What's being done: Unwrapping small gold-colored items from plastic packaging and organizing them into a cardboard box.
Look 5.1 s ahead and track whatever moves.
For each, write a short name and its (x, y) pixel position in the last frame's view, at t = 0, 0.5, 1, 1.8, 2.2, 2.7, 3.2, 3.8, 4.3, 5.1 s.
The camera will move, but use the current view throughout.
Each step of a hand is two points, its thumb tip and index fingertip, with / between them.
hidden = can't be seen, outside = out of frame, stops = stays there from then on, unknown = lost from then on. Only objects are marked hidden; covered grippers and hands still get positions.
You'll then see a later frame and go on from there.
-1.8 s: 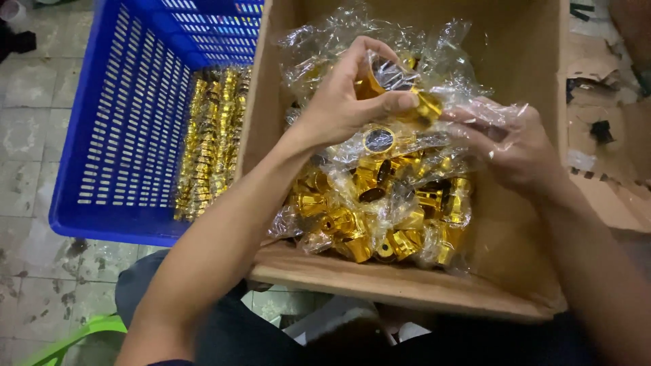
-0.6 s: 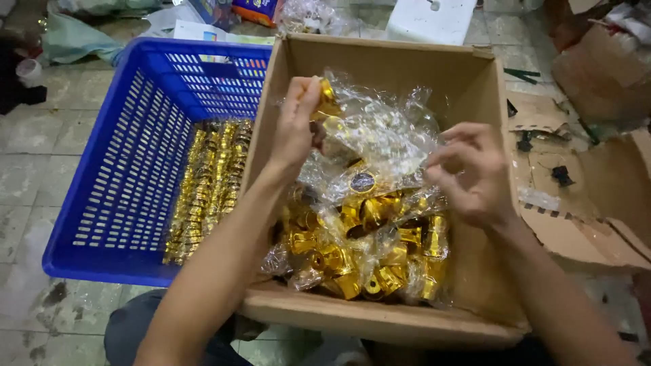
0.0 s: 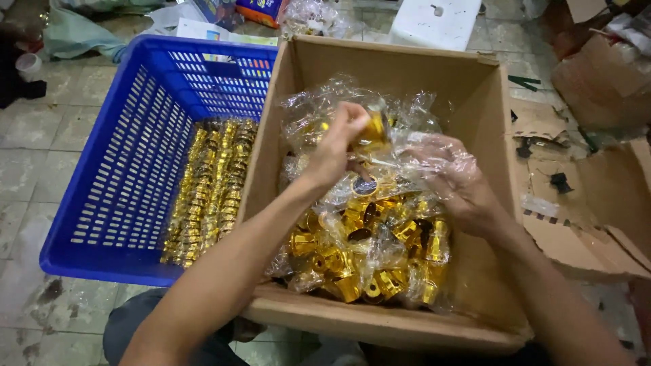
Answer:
gold bell-shaped cap: (372, 129) (385, 147) (392, 162) (427, 186) (419, 242) hidden hidden hidden hidden hidden
clear plastic bag: (422, 155) (431, 163) (429, 177) (349, 133) (359, 115) hidden hidden hidden hidden hidden
gold bell-shaped cap: hidden hidden hidden hidden hidden (414, 259) (419, 197) (383, 143) (377, 153) (385, 155)
gold bell-shaped cap: hidden hidden hidden hidden hidden hidden (398, 183) (352, 122) (351, 136) (359, 131)
clear plastic bag: hidden hidden hidden hidden hidden (421, 273) (437, 214) (403, 150) (405, 157) (411, 160)
left hand: (366, 114)/(368, 118) (378, 127)/(380, 132) (386, 141)/(389, 150) (308, 93)/(305, 88) (346, 127)/(346, 95) (368, 140)/(372, 133) (419, 175)/(425, 149) (340, 97)/(354, 112) (337, 93)/(338, 129) (334, 95)/(363, 111)
right hand: (424, 174)/(410, 168) (432, 182)/(420, 183) (421, 193)/(422, 192) (439, 179)/(438, 165) (435, 245)/(415, 250) (417, 257)/(421, 250) (428, 184)/(429, 153) (440, 169)/(450, 155) (458, 157)/(461, 157) (433, 182)/(426, 169)

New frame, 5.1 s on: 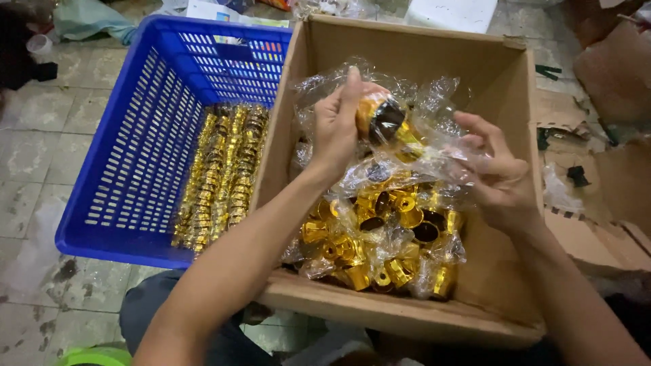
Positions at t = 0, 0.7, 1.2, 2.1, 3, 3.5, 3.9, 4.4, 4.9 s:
gold bell-shaped cap: (405, 142) (429, 154) hidden hidden hidden hidden hidden hidden hidden
gold bell-shaped cap: (378, 116) (396, 124) (338, 95) (414, 143) (445, 160) (448, 153) (493, 140) (427, 218) hidden
clear plastic bag: (432, 147) (451, 155) (400, 125) (456, 157) (486, 161) (476, 157) (463, 129) (376, 92) hidden
left hand: (354, 77)/(383, 95) (374, 87)/(397, 104) (312, 58)/(343, 67) (406, 118)/(400, 144) (418, 146)/(412, 177) (417, 144)/(405, 170) (414, 135)/(403, 165) (399, 112)/(384, 97) (408, 127)/(392, 126)
right hand: (453, 171)/(446, 158) (429, 180)/(449, 146) (456, 169)/(461, 162) (437, 175)/(428, 151) (471, 152)/(477, 152) (477, 150)/(479, 144) (502, 131)/(503, 129) (414, 221)/(414, 220) (405, 251)/(375, 245)

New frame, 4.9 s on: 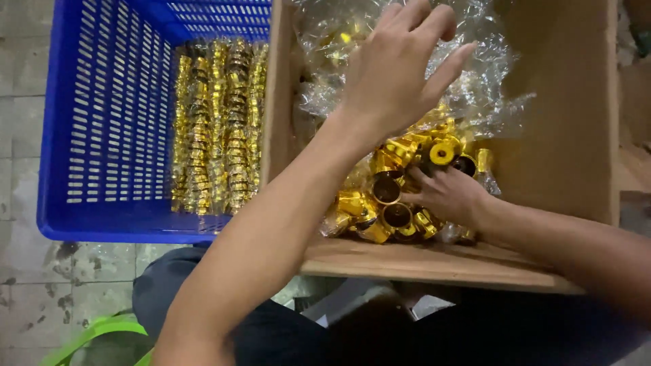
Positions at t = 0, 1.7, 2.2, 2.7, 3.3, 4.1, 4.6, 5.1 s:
gold bell-shaped cap: hidden hidden hidden (438, 92) (452, 72) (376, 17) (410, 34) (378, 14)
gold bell-shaped cap: hidden (438, 105) (420, 69) (438, 29) (456, 23) outside outside outside
clear plastic bag: hidden (452, 89) (435, 66) (440, 73) (456, 62) (384, 39) (433, 73) (434, 55)
left hand: (473, 46)/(444, 47) (453, 132)/(458, 64) (441, 87)/(431, 31) (502, 59)/(453, 32) (517, 65)/(480, 19) outside outside outside

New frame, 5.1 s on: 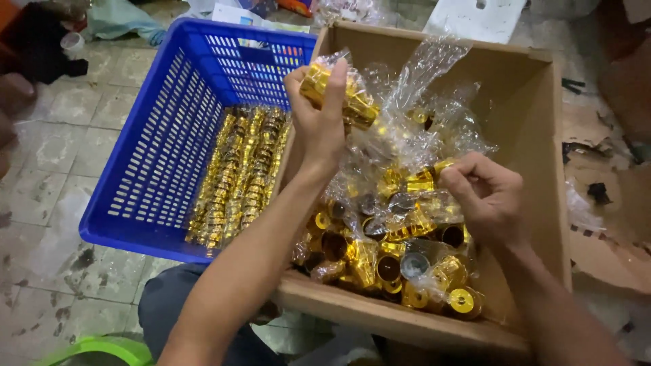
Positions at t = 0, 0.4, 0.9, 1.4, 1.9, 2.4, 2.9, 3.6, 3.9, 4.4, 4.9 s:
gold bell-shaped cap: (358, 108) (373, 104) (395, 112) (382, 108) (421, 138) (432, 147) (367, 99) (407, 136) (424, 146) (433, 160) (448, 173)
gold bell-shaped cap: (320, 84) (330, 87) (352, 95) (341, 95) (384, 111) (403, 136) (337, 101) (377, 133) (398, 142) (404, 152) (327, 104)
clear plastic bag: (397, 137) (410, 136) (429, 140) (422, 144) (451, 164) (458, 161) (414, 120) (441, 154) (456, 156) (448, 161) (389, 115)
left hand: (340, 69)/(325, 77) (347, 72)/(333, 80) (370, 84)/(334, 78) (352, 73)/(351, 94) (401, 104)/(394, 99) (396, 103)/(404, 111) (304, 60)/(321, 68) (358, 86)/(367, 100) (385, 99)/(387, 109) (387, 108)/(388, 120) (295, 66)/(311, 78)
right hand: (446, 175)/(444, 188) (442, 172)/(440, 164) (439, 164)/(451, 176) (426, 181)/(432, 175) (417, 168)/(434, 166) (426, 167)/(447, 140) (463, 140)/(466, 149) (429, 166)/(427, 166) (430, 170)/(430, 159) (421, 179)/(438, 172) (452, 184)/(466, 164)

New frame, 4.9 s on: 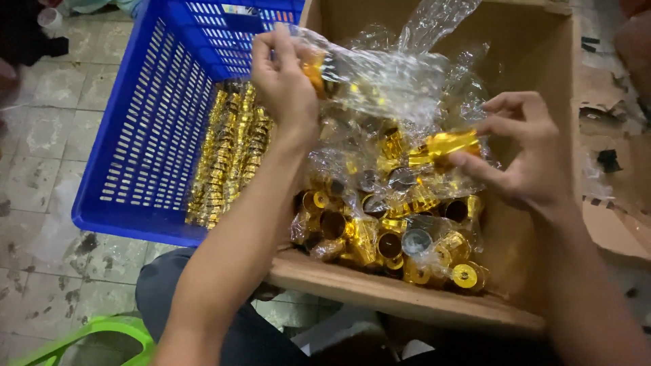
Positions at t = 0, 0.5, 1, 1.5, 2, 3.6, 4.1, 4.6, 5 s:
gold bell-shaped cap: (317, 74) (386, 112) (367, 91) (401, 119) (421, 150) hidden hidden hidden hidden
clear plastic bag: (387, 83) (451, 135) (439, 115) (452, 136) (462, 147) hidden hidden hidden hidden
gold bell-shaped cap: hidden hidden hidden hidden hidden hidden (332, 240) (343, 219) (429, 114)
gold bell-shaped cap: hidden hidden hidden hidden hidden hidden (356, 248) (373, 228) (469, 127)
clear plastic bag: hidden hidden hidden hidden hidden hidden (343, 234) (348, 211) (439, 110)
left hand: (279, 30)/(298, 44) (363, 53)/(373, 69) (337, 45)/(348, 65) (379, 65)/(386, 86) (418, 96)/(417, 113) unknown
right hand: (456, 159)/(473, 136) (464, 143)/(463, 141) (519, 139)/(525, 148) (442, 152)/(427, 138) (438, 149)/(457, 128) (388, 227)/(382, 228) (347, 267)/(354, 234) (370, 233)/(362, 209) (448, 139)/(437, 128)

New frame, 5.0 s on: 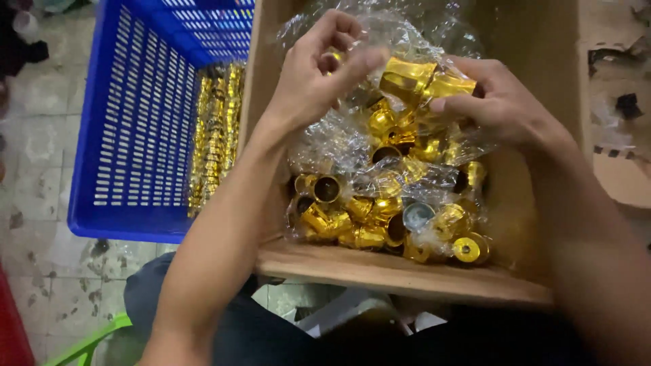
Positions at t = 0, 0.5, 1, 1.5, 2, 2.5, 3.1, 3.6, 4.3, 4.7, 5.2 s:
gold bell-shaped cap: (407, 79) (435, 69) (466, 46) (460, 70) (455, 81) (434, 98) (440, 76) (406, 39) (442, 50) (445, 54) (430, 64)
gold bell-shaped cap: (453, 89) (490, 76) (507, 45) (505, 61) (502, 65) (484, 74) (490, 57) (468, 22) (486, 38) (489, 42) (486, 43)
clear plastic bag: (417, 73) (410, 48) (434, 37) (419, 54) (413, 67) (405, 88) (405, 79) (388, 38) (415, 52) (418, 62) (403, 65)
left hand: (375, 55)/(360, 46) (351, 31)/(357, 35) (389, 54)/(397, 45) (335, 52)/(370, 50) (349, 68)/(367, 72) (402, 123)/(356, 128) (404, 93)/(394, 102) (400, 78)/(394, 57) (395, 82)/(418, 82) (393, 92)/(401, 104) (415, 101)/(400, 69)
right hand: (429, 106)/(418, 94) (478, 66)/(467, 96) (509, 7)/(508, 45) (504, 53)/(512, 69) (507, 39)/(484, 65) (482, 47)/(466, 72) (475, 46)/(465, 48) (477, 52)/outside (509, 18)/(498, 29) (513, 16)/(499, 32) (486, 38)/(483, 26)

